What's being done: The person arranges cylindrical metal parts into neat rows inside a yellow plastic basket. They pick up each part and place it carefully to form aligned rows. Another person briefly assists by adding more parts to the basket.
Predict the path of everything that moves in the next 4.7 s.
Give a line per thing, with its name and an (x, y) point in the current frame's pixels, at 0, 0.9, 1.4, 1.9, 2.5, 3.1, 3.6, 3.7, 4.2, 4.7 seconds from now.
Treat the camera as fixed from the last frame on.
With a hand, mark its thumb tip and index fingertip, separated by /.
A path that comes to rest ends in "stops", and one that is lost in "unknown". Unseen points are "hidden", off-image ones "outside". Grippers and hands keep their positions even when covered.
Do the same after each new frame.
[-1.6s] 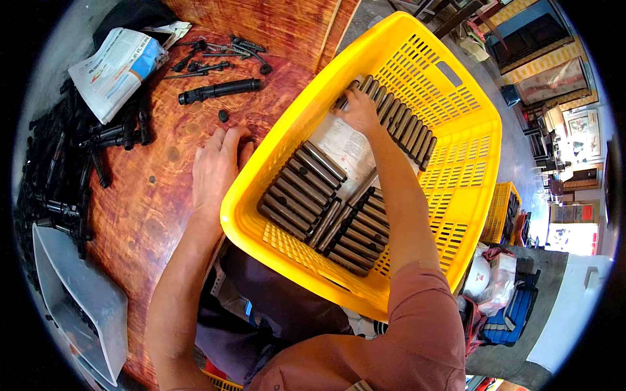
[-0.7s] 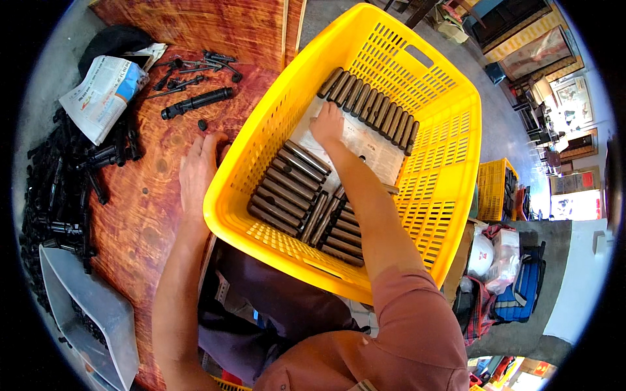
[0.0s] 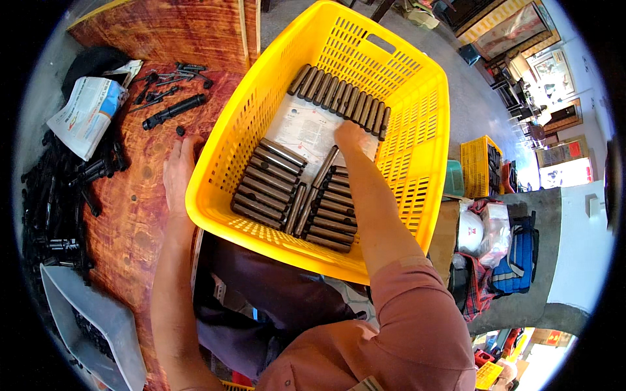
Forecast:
metal cylinder with black end caps: (325, 166) (325, 166) (325, 166) (325, 166) (325, 166) (325, 166) (325, 166) (325, 166) (324, 165) (310, 131)
right hand: (340, 129)/(347, 129) (289, 125)/(301, 109) (298, 125)/(312, 110) (312, 130)/(331, 119) (324, 134)/(344, 128) (331, 135)/(356, 133) (350, 136)/(365, 133) (347, 132)/(354, 128) (327, 136)/(334, 133) (307, 133)/(312, 136)

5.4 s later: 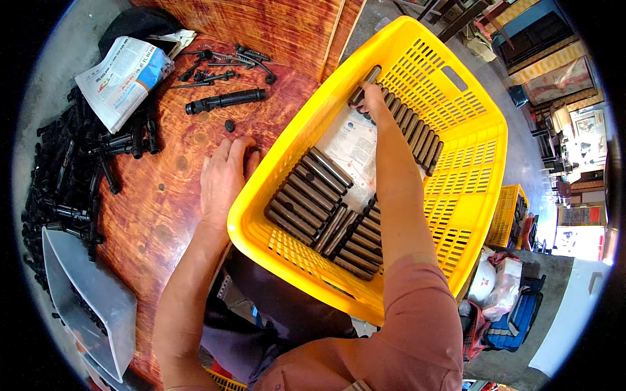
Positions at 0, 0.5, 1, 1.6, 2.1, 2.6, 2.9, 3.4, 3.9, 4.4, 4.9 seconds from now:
metal cylinder with black end caps: (365, 85) (368, 88) (392, 76) (368, 95) hidden hidden hidden hidden hidden hidden hidden
right hand: (359, 81)/(354, 88) (357, 87)/(362, 93) (382, 82)/(389, 81) (365, 96)/(370, 87) (398, 121)/(421, 119) (393, 127)/(415, 124) (401, 131)/(422, 127) (423, 153)/(437, 152) (429, 158)/(437, 155) (421, 158)/(437, 153) (417, 149)/(428, 140)

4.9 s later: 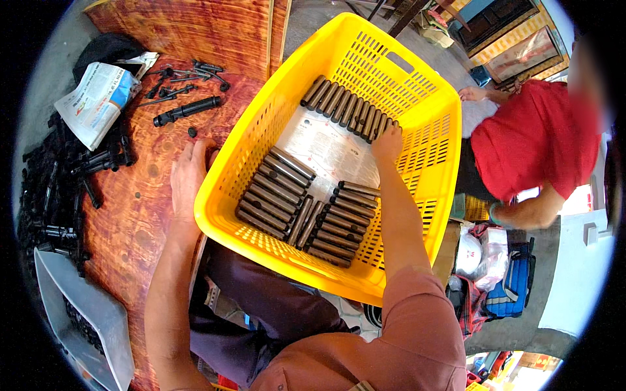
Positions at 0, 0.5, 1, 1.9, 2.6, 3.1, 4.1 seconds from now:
right hand: (378, 137)/(388, 127) (313, 110)/(321, 90) (323, 95)/(339, 84) (319, 93)/(336, 81) (362, 114)/(383, 114) (369, 117)/(388, 119) (336, 126)/(350, 109)

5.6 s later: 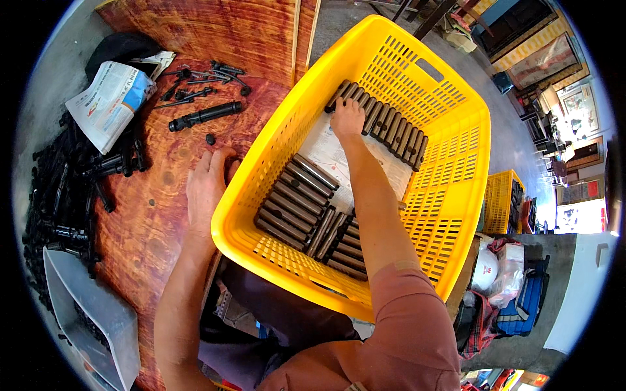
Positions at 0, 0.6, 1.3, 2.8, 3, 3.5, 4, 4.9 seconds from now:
right hand: (336, 115)/(341, 103) (337, 111)/(343, 106) (336, 116)/(337, 104) (338, 118)/(352, 95) (337, 114)/(346, 102) (335, 113)/(345, 95) (332, 107)/(348, 89) (383, 130)/(395, 119)

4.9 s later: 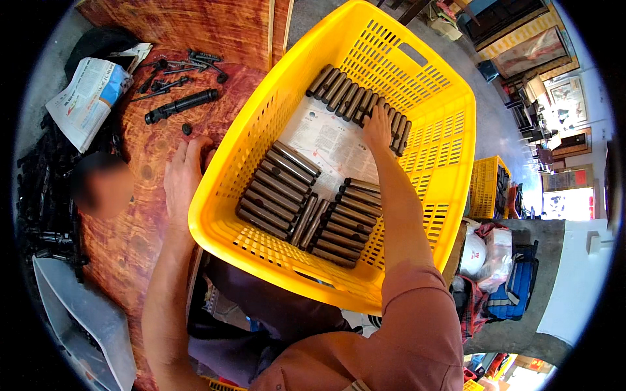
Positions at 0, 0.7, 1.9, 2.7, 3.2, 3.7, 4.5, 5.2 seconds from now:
right hand: (365, 116)/(377, 104) (339, 121)/(355, 100) (308, 95)/(323, 78) (354, 99)/(374, 94) (322, 86)/(337, 74) (327, 87)/(347, 75) (327, 94)/(343, 76) (315, 81)/(334, 67)

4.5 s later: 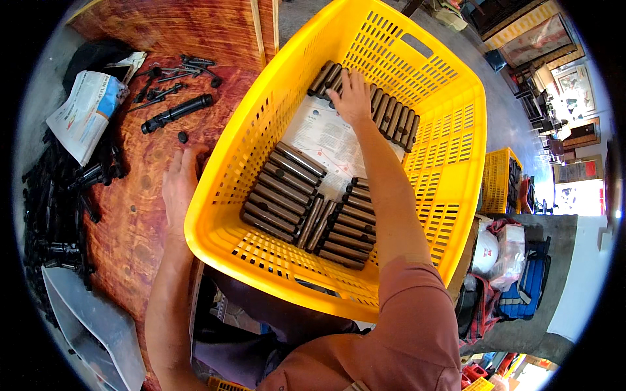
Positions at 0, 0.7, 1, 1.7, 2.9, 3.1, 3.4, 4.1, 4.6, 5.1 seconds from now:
right hand: (331, 90)/(348, 72) (319, 78)/(338, 62) (311, 89)/(332, 65) (340, 85)/(361, 76) (364, 96)/(384, 88) (369, 98)/(390, 92) (383, 106)/(402, 102) (386, 107)/(406, 104) (324, 72)/(337, 63) (320, 77)/(333, 63)

